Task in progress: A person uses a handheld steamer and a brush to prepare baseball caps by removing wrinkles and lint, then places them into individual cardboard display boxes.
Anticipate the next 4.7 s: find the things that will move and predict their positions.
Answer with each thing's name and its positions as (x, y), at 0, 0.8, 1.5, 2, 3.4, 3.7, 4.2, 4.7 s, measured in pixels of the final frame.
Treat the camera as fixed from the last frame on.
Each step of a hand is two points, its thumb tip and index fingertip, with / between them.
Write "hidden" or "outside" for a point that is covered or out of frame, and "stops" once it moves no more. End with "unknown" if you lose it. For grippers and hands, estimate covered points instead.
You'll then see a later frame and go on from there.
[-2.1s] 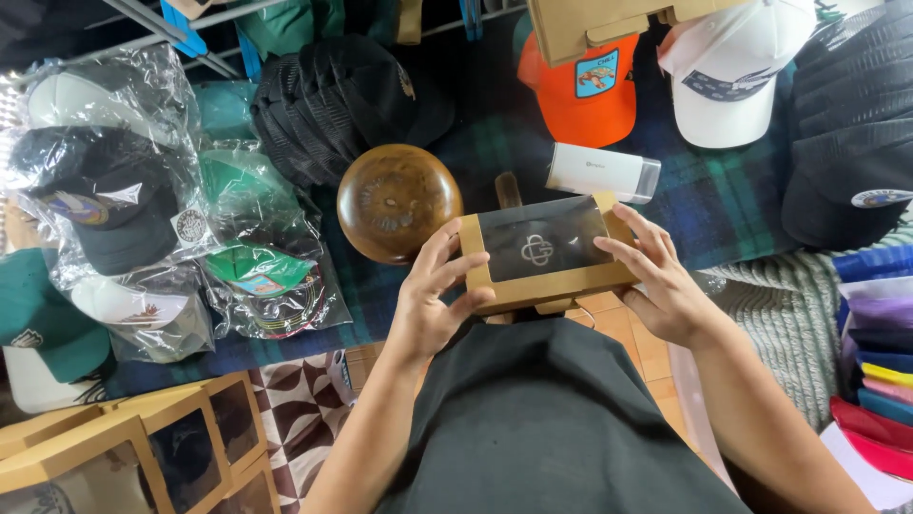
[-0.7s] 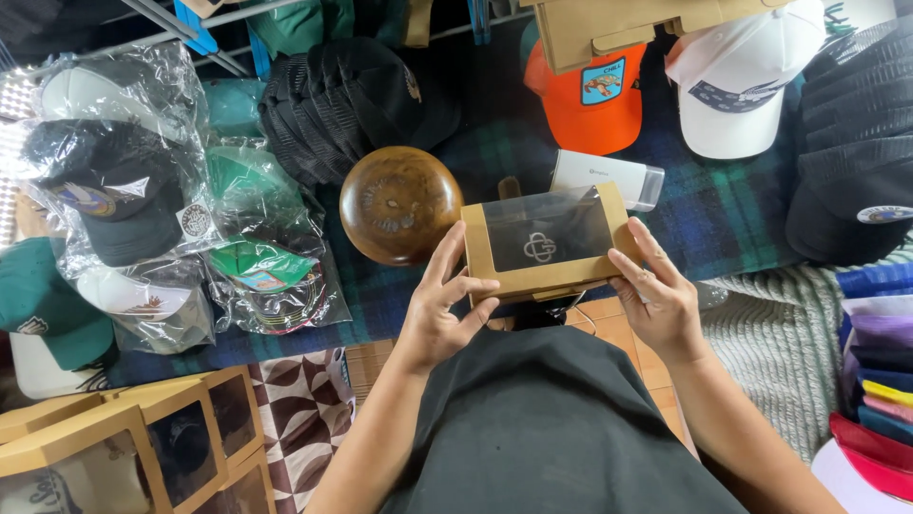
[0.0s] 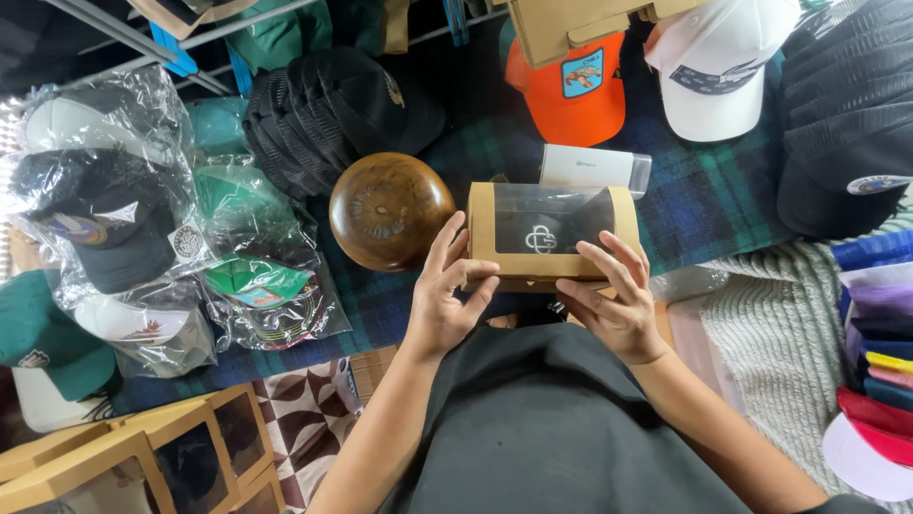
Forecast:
cardboard window box with black cap inside: (552, 236) (547, 233) (549, 235) (548, 234) (380, 255) outside outside outside
left hand: (494, 278)/(494, 266) (490, 271)/(485, 255) (492, 274)/(488, 261) (493, 278)/(485, 265) (343, 427)/(260, 378) outside outside outside
right hand: (558, 289)/(555, 289) (556, 275)/(555, 275) (553, 278)/(553, 275) (543, 278)/(545, 273) (563, 250)/(542, 237) (307, 381)/(262, 389) outside outside

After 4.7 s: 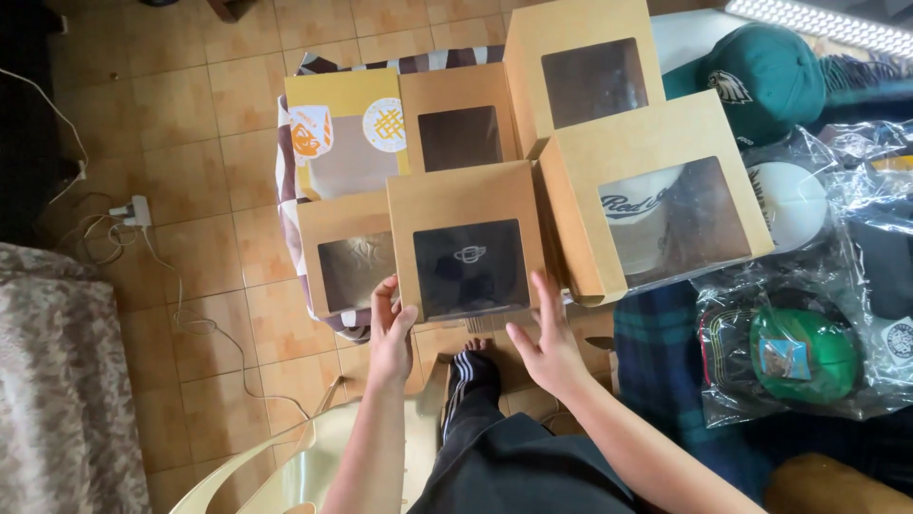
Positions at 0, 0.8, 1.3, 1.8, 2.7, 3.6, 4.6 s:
cardboard window box with black cap inside: (468, 243) (446, 233) (491, 228) (478, 222) (394, 204) stops
left hand: (410, 308)/(391, 279) (383, 305)/(360, 262) (431, 268)/(413, 252) (428, 258)/(411, 239) (606, 283)/(612, 257) outside outside
right hand: (513, 326)/(532, 273) (526, 316)/(535, 257) (537, 352)/(556, 294) (750, 260)/(790, 232) (757, 470)/(773, 441) outside outside

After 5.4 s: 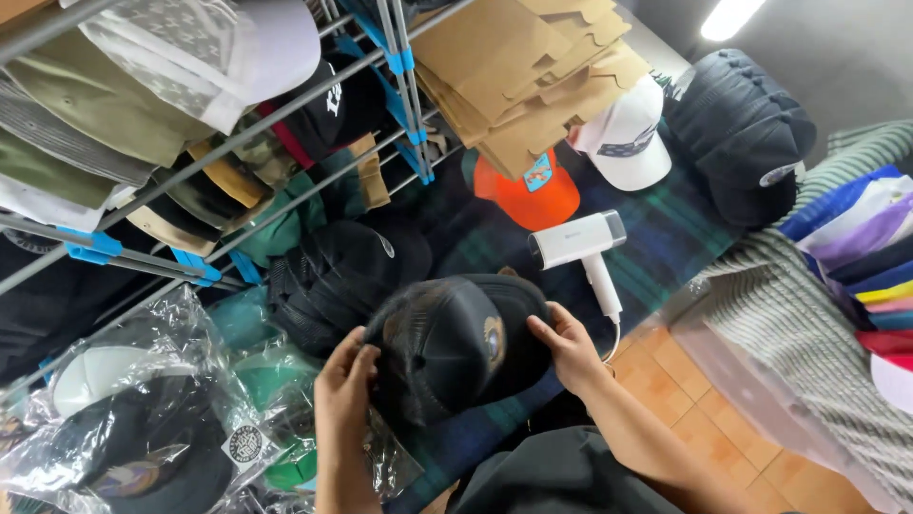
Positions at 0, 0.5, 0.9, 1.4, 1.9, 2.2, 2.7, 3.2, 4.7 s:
black mesh-back cap with oval patch: (456, 347) (457, 348) (451, 350) (436, 354) (440, 349) (445, 349) (444, 351) (442, 357) (452, 386)
wooden hand brush: (530, 311) (530, 311) (530, 311) (530, 311) (529, 298) (543, 285) (487, 285) (477, 263) (412, 409)
left hand: (376, 351)/(370, 330) (391, 295)/(394, 289) (374, 304)/(383, 308) (410, 373)/(380, 358) (408, 386)/(390, 372) (420, 399)/(402, 388) (430, 399)/(404, 387) (437, 401)/(407, 384) (418, 420)/(443, 381)
right hand: (519, 318)/(518, 309) (523, 367)/(524, 370) (525, 377)/(527, 365) (488, 304)/(475, 284) (552, 342)/(543, 303) (565, 300)/(550, 295) (497, 277)/(511, 307) (493, 270)/(507, 286) (398, 397)/(407, 373)

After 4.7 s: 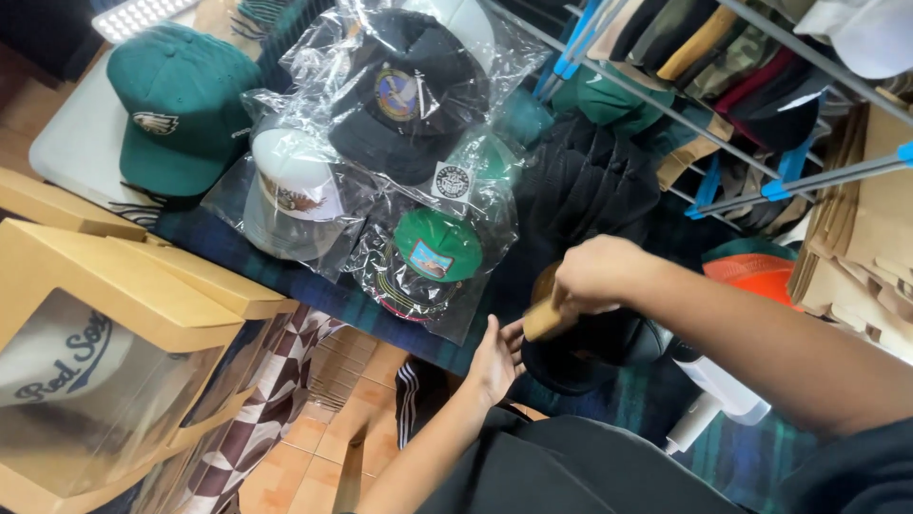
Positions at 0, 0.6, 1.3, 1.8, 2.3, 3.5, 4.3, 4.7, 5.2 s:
black mesh-back cap with oval patch: (588, 340) (598, 315) (588, 324) (588, 321) (586, 312) (568, 314) (581, 317) (581, 322) (572, 343)
wooden hand brush: (549, 314) (652, 229) (684, 298) (640, 387) (540, 342) (675, 352) (628, 408) (685, 273) (575, 298)
left hand: (492, 316)/(530, 320) (494, 312)/(530, 320) (507, 309)/(533, 320) (525, 336)/(528, 328) (499, 314)/(523, 328) (512, 356)/(512, 353) (501, 329)/(512, 346) (530, 340)/(525, 326) (533, 344)/(524, 320)
right hand: (554, 296)/(571, 292) (676, 240)/(666, 235) (686, 335)/(688, 316) (636, 421)/(643, 399) (540, 374)/(535, 367) (640, 391)/(656, 370) (625, 441)/(625, 432) (681, 312)/(677, 289) (610, 288)/(600, 293)

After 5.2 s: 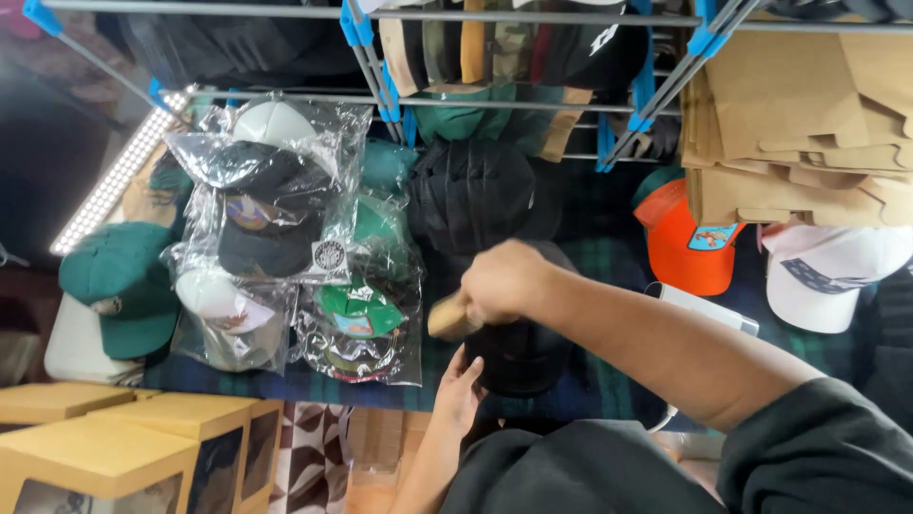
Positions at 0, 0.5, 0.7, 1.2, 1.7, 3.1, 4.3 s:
black mesh-back cap with oval patch: (522, 343) (517, 314) (520, 312) (517, 310) (525, 313) (508, 317) (518, 313)
wooden hand brush: (454, 316) (562, 236) (597, 351) (562, 249) (607, 308) (484, 270) (450, 321)
left hand: (480, 359)/(472, 338) (482, 358)/(453, 327) (491, 354)/(457, 321) (490, 352)/(458, 321) (496, 352)/(463, 319) (466, 288)/(463, 248) (456, 332)/(450, 309)
right hand: (486, 292)/(490, 297) (591, 267)/(579, 251) (618, 363)/(608, 344) (586, 277)/(574, 256) (625, 333)/(616, 321) (539, 286)/(542, 257) (527, 318)/(559, 273)

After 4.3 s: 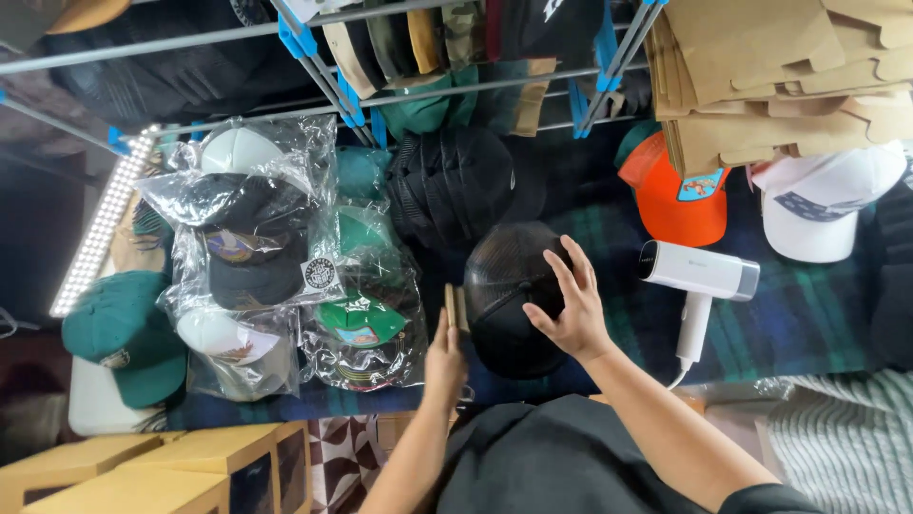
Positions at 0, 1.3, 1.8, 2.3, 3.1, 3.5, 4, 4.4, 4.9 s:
black mesh-back cap with oval patch: (516, 300) (538, 304) (519, 316) (516, 305) (536, 274) (519, 303) (515, 293) (520, 299) (518, 305)
wooden hand brush: (452, 317) (570, 216) (566, 217) (561, 218) (450, 306) (455, 307) (477, 328) (489, 370) (590, 310)
left hand: (459, 328)/(450, 305) (558, 228)/(559, 227) (560, 240)/(556, 242) (560, 238)/(551, 221) (455, 320)/(444, 295) (470, 337)/(452, 312) (505, 357)/(489, 342) (515, 382)/(485, 372) (595, 341)/(595, 330)
right hand: (526, 303)/(551, 253) (540, 328)/(579, 265) (555, 340)/(556, 301) (560, 336)/(563, 299) (591, 309)/(592, 275) (498, 250)/(479, 239) (494, 247)/(475, 236) stops

